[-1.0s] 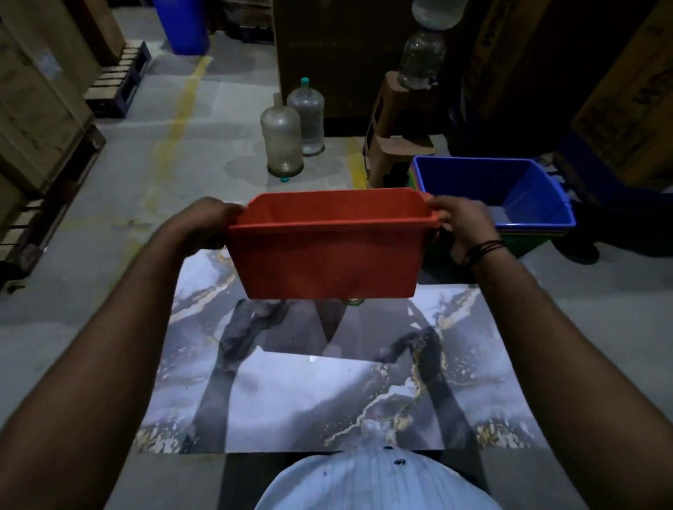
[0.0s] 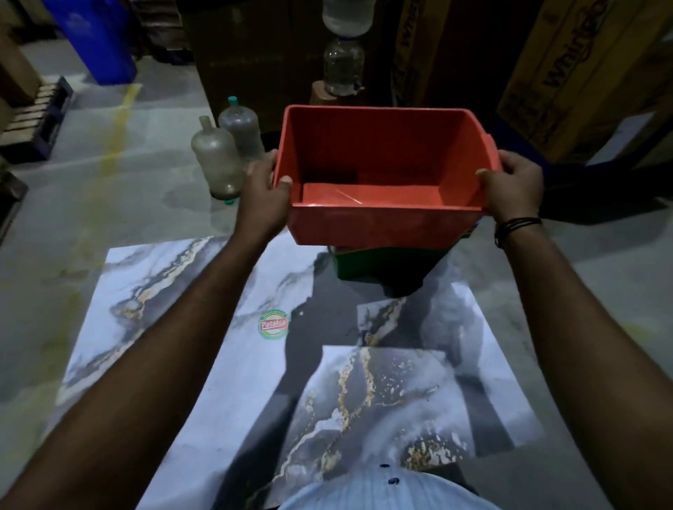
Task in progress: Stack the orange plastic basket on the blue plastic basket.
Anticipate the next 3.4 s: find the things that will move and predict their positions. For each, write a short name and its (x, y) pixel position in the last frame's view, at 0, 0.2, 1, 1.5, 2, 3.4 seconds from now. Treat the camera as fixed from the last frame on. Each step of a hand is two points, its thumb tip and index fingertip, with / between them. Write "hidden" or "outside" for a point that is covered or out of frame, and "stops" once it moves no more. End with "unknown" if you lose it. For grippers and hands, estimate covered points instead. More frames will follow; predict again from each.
orange plastic basket: (385, 177) (403, 171) (404, 193) stops
left hand: (290, 179)/(289, 154) (325, 180)/(316, 151) (372, 225)/(331, 201) (379, 233)/(325, 203) (375, 232)/(324, 197) (392, 232)/(341, 206)
right hand: (482, 171)/(478, 161) (486, 170)/(492, 154) (446, 209)/(472, 187) (445, 216)/(477, 188) (444, 216)/(475, 188) (451, 207)/(468, 188)

